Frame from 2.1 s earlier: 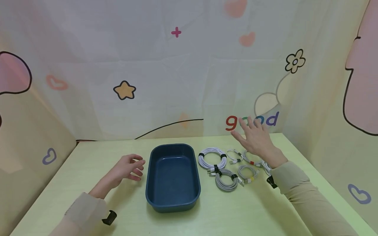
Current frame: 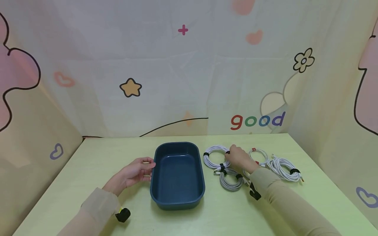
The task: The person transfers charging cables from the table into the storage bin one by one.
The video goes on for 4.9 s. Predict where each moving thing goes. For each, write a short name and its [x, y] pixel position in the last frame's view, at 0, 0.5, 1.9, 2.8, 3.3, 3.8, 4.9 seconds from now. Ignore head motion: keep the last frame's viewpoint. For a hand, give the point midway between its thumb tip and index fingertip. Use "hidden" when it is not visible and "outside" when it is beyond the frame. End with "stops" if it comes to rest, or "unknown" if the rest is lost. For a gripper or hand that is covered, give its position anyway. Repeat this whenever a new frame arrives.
large white coiled cable with three black straps: [217, 157] [218, 155] [216, 150] [209, 146] [203, 146] [198, 146] [186, 152]
right hand: [228, 153] [226, 150] [225, 145] [219, 142] [213, 142] [208, 142] [197, 145]

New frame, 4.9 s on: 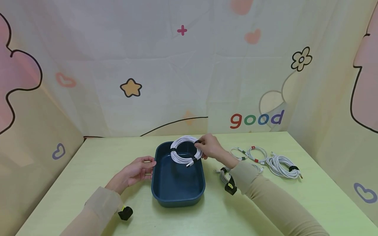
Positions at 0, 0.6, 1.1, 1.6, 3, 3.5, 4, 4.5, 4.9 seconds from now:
large white coiled cable with three black straps: [186, 151] [182, 153] [179, 157] [178, 158] [174, 163] stops
right hand: [197, 144] [193, 146] [190, 148] [189, 150] [186, 155] [186, 156] [188, 151] [202, 141] [222, 141]

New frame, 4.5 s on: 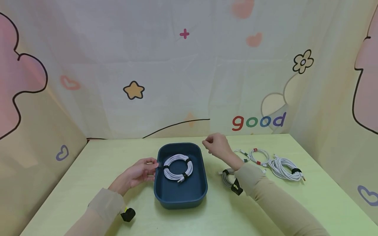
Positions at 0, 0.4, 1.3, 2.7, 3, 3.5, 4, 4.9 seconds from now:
small white cable loop with green strap: [242, 156] [241, 156] [239, 157] [234, 156] [230, 154] [224, 151] [215, 149] [197, 151]
right hand: [204, 142] [224, 143] [244, 151] [238, 150] [234, 148] [227, 145] [219, 144] [202, 146]

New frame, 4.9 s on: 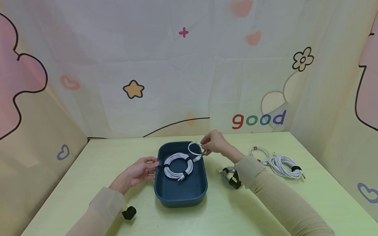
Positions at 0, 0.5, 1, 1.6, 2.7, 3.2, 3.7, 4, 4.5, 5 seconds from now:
small white cable loop with green strap: [197, 149] [189, 152] [184, 155] [181, 158] [179, 161] [179, 161] [179, 164] stops
right hand: [202, 144] [196, 146] [191, 149] [188, 151] [186, 154] [185, 154] [189, 148] [198, 144] [216, 152] [227, 163]

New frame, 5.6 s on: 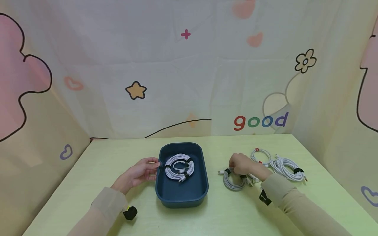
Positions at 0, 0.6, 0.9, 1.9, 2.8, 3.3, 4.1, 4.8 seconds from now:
gray coiled cable with black straps: [235, 179] [234, 175] [233, 172] [225, 165] [214, 161] [206, 163] [194, 168] [187, 176]
right hand: [233, 166] [232, 163] [232, 162] [227, 156] [217, 153] [208, 154] [196, 157] [190, 164]

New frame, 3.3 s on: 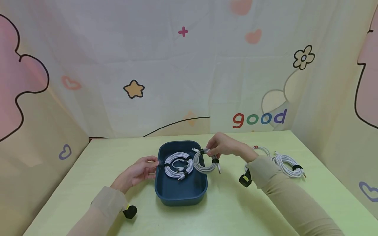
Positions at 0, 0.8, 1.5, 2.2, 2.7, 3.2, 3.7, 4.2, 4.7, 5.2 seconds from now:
gray coiled cable with black straps: [205, 161] [193, 166] [186, 174] [184, 178] [185, 182] stops
right hand: [207, 152] [195, 155] [189, 162] [188, 166] [187, 167] [199, 153] [224, 148] [238, 150] [248, 157] [252, 160]

